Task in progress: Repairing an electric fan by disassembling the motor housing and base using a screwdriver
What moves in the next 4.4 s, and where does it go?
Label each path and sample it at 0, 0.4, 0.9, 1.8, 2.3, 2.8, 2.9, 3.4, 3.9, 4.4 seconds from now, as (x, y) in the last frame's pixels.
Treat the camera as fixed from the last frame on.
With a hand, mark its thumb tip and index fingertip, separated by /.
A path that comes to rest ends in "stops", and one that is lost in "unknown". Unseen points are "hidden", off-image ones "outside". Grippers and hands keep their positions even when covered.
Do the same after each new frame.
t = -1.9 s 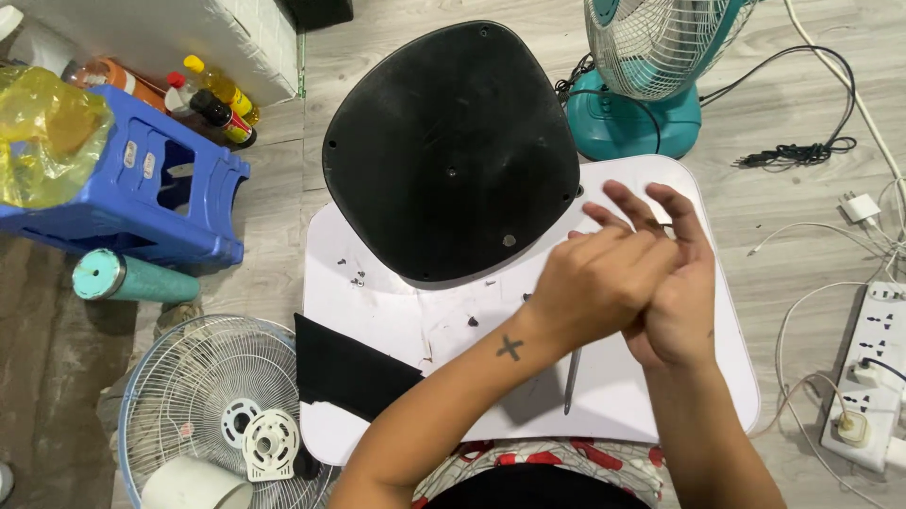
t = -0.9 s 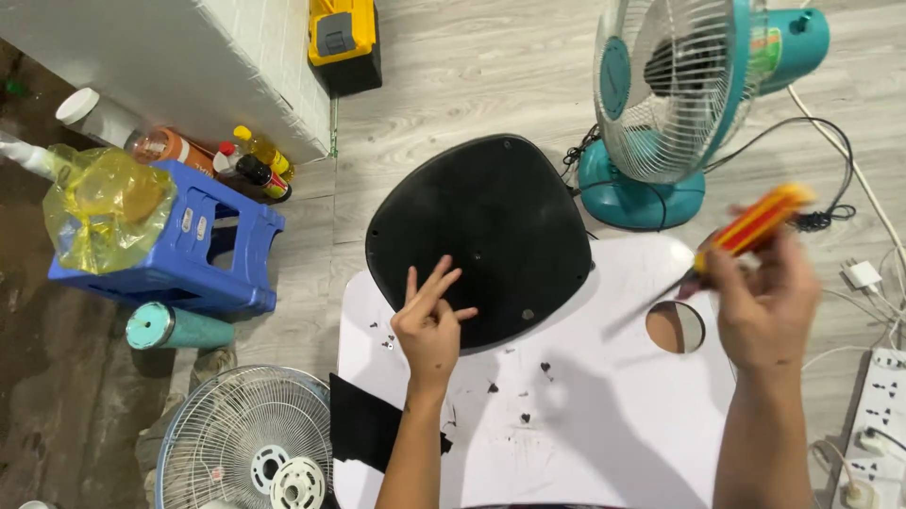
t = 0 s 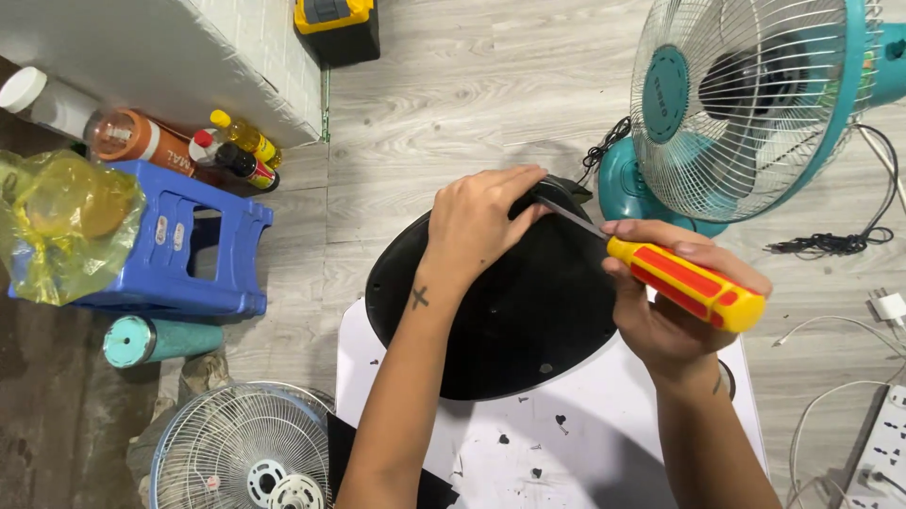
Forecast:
red and yellow screwdriver: (644, 260) (629, 248) (615, 260) (581, 248) (599, 245) (590, 239) (593, 237) (583, 245) (597, 227) (600, 241)
left hand: (543, 206)/(540, 171) (548, 207)/(542, 174) (546, 209)/(542, 176) (554, 234)/(568, 210) (550, 229)/(566, 192) (536, 225)/(539, 172) (537, 225)/(538, 173) (538, 224)/(539, 174) (530, 219)/(556, 174) (543, 217)/(562, 193)
right hand: (610, 258)/(694, 258) (601, 246)/(694, 286) (614, 266)/(641, 265) (580, 248)/(623, 182) (547, 226)/(570, 202) (564, 236)/(620, 252) (561, 254)/(629, 265) (571, 253)/(601, 256) (609, 232)/(628, 210) (617, 250)/(643, 209)

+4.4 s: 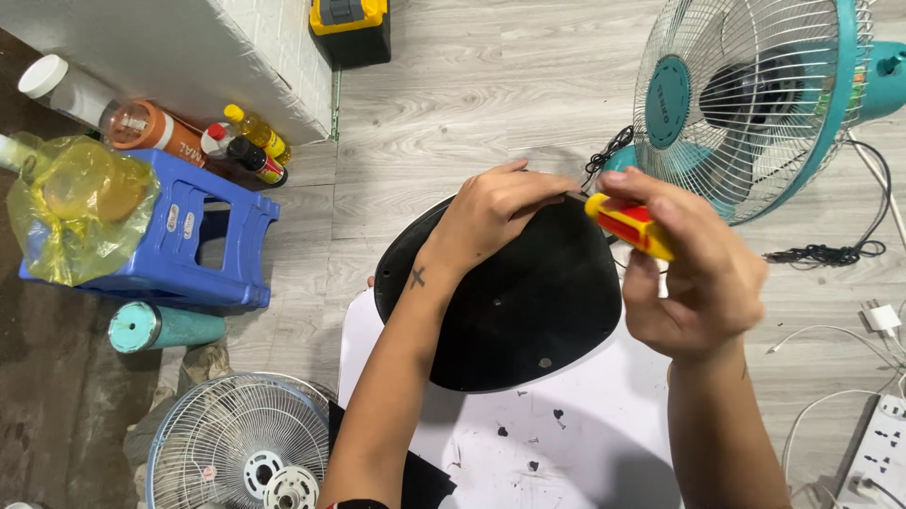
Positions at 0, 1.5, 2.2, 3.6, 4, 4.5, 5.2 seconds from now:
red and yellow screwdriver: (619, 221) (613, 235) (630, 227) (746, 252) (713, 365) (695, 379) (675, 407)
left hand: (554, 210)/(574, 187) (550, 194)/(553, 183) (531, 209)/(536, 171) (532, 205)/(532, 174) (524, 284)/(539, 264) outside outside
right hand: (628, 240)/(657, 198) (544, 206)/(567, 196) (552, 197)/(561, 193) (679, 286)/(685, 252) (688, 381)/(678, 361) (676, 395)/(674, 363) (679, 429)/(686, 401)

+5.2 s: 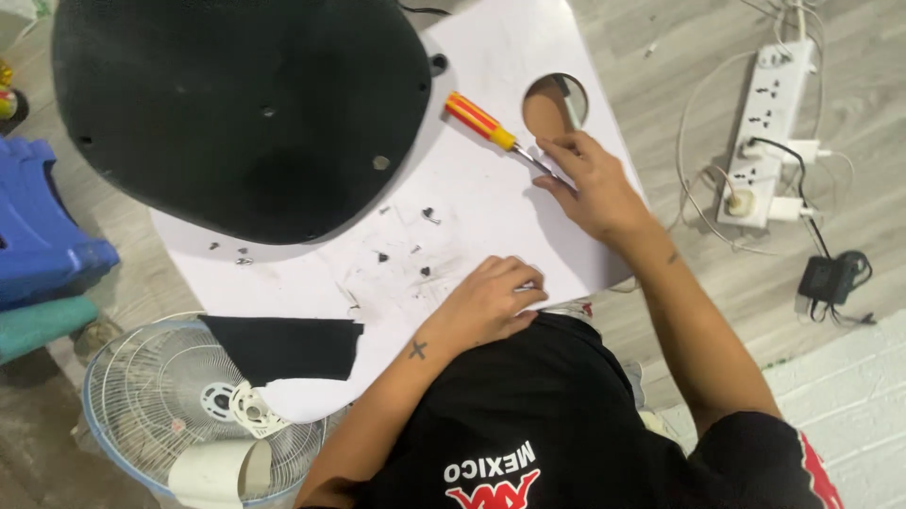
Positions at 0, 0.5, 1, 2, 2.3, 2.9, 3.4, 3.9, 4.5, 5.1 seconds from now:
red and yellow screwdriver: (507, 141) (519, 159) stops
black plastic base cover: (248, 92) (248, 92) (248, 92) (257, 90) (263, 83) (316, 173) (325, 247) (22, 408) (142, 501) (193, 459)
left hand: (533, 313)/(542, 298) (542, 321)/(546, 309) (527, 338)/(534, 329) (252, 207)/(137, 192) (261, 204)/(127, 194) (223, 230)/(187, 218) (122, 295)/(103, 198) outside outside outside
right hand: (549, 178)/(546, 147) (633, 277)/(628, 263) (708, 247)/(716, 235) (417, 67)/outside (417, 79)/outside (479, 177)/(489, 186) (478, 308)/(454, 301) (477, 301)/(463, 269) (462, 287)/(459, 281) (461, 284)/(443, 273)

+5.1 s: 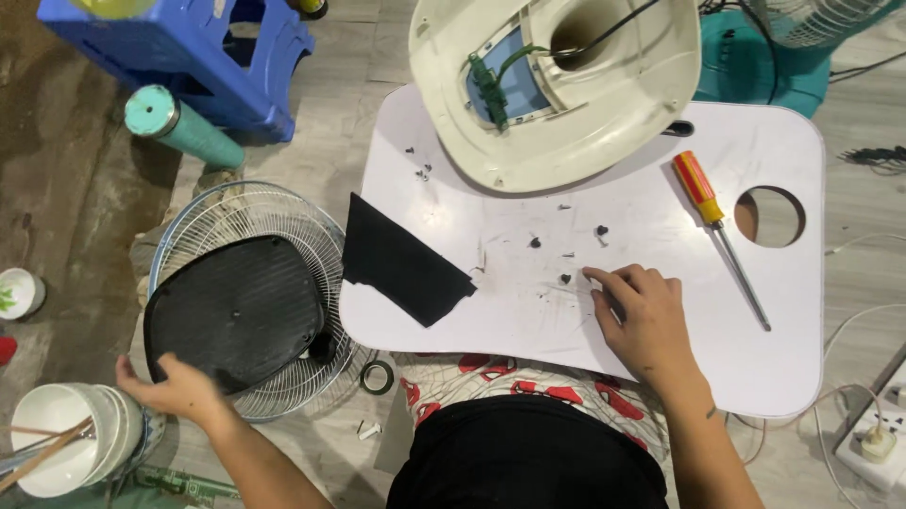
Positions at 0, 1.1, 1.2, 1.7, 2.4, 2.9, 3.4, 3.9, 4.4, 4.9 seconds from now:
red and yellow screwdriver: (716, 226) (716, 226) (716, 226) (715, 231) (760, 209) (594, 87) (568, 104) (552, 126) (560, 110) (544, 134)
cream fan base housing: (552, 71) (552, 71) (552, 71) (552, 71) (552, 71) (558, 38) stops
left hand: (168, 361)/(125, 355) (572, 289)/(595, 241) (565, 288)/(584, 245) (551, 263)/(561, 238) (504, 151)/(476, 78) (512, 140)/(477, 70) (513, 145)/(482, 70) (514, 141)/(479, 71) stops
right hand: (599, 297)/(588, 278) (605, 283)/(597, 274) (607, 281)/(599, 273) (705, 258)/(718, 235) (756, 205)/(774, 179) (561, 100)/(619, 24) (547, 114)/(590, 45) (533, 141)/(565, 89) (549, 133)/(558, 58) (522, 151)/(544, 106)

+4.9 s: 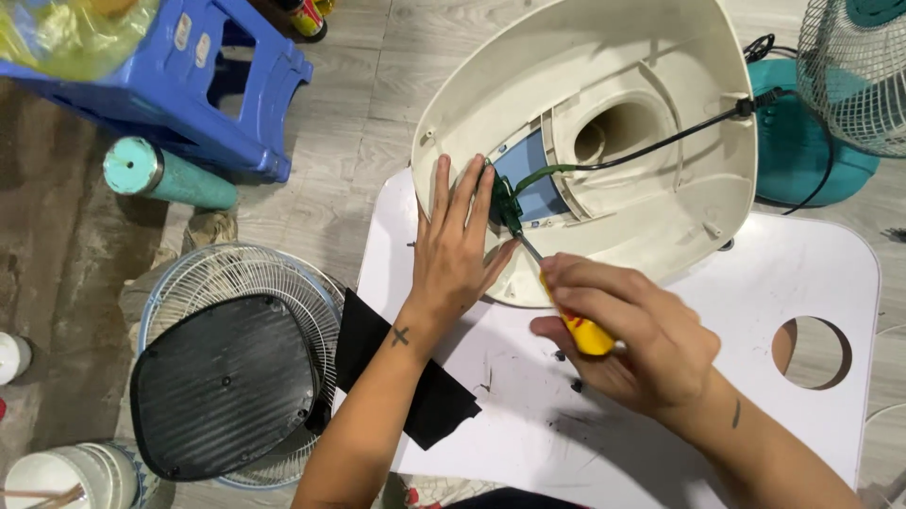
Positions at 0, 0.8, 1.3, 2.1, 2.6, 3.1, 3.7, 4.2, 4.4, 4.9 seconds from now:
red and yellow screwdriver: (563, 300) (570, 313) (793, 308) (690, 371) (688, 348) (716, 371) (714, 365) (754, 391) stops
cream fan base housing: (586, 148) (583, 148) (586, 158) (575, 153) (549, 147) (542, 154) (549, 162) (607, 167) (628, 154) (610, 151)
left hand: (517, 240)/(489, 169) (516, 238)/(487, 172) (417, 209)/(438, 178) (425, 211)/(396, 153) (400, 187)/(378, 146) (394, 180)/(370, 144) (393, 181)/(365, 137) (454, 130)/(466, 125) (481, 80)/(496, 56) (447, 100)/(461, 80)
right hand: (536, 326)/(566, 293) (545, 367)/(557, 340) (882, 340)/(898, 339) (649, 337)/(679, 311) (636, 344)/(654, 306) (649, 338)/(658, 306) (661, 327)/(672, 293) (727, 229)/(715, 216) (718, 237)/(713, 232) (676, 242)/(685, 232)

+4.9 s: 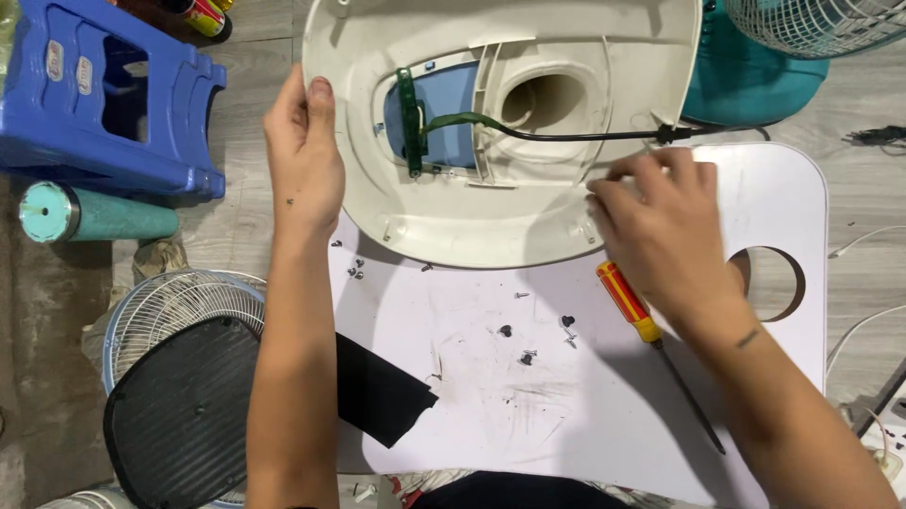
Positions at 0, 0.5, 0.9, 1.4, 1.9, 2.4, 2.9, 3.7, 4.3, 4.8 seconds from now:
red and yellow screwdriver: (654, 339) (654, 339) (654, 339) (654, 339) (654, 339) (640, 335) (667, 356) stops
cream fan base housing: (500, 113) (529, 111) (555, 111) (538, 120) (511, 125) (458, 144) stops
left hand: (325, 83)/(341, 59) (359, 83)/(374, 59) (392, 65)/(397, 23) (371, 108)/(374, 65) (374, 142)/(357, 96) (422, 311)/(415, 274) (516, 362)/(525, 351) (376, 365)/(346, 335) (370, 372)/(328, 336) (367, 375)/(325, 339)
right hand: (599, 196)/(606, 184) (595, 189)/(602, 180) (618, 193)/(623, 178) (625, 192)/(638, 192) (556, 342)/(545, 328) (633, 327)/(640, 280) (649, 338)/(665, 267) (557, 345)/(550, 290) (544, 328)/(541, 308) (544, 327)/(548, 318)

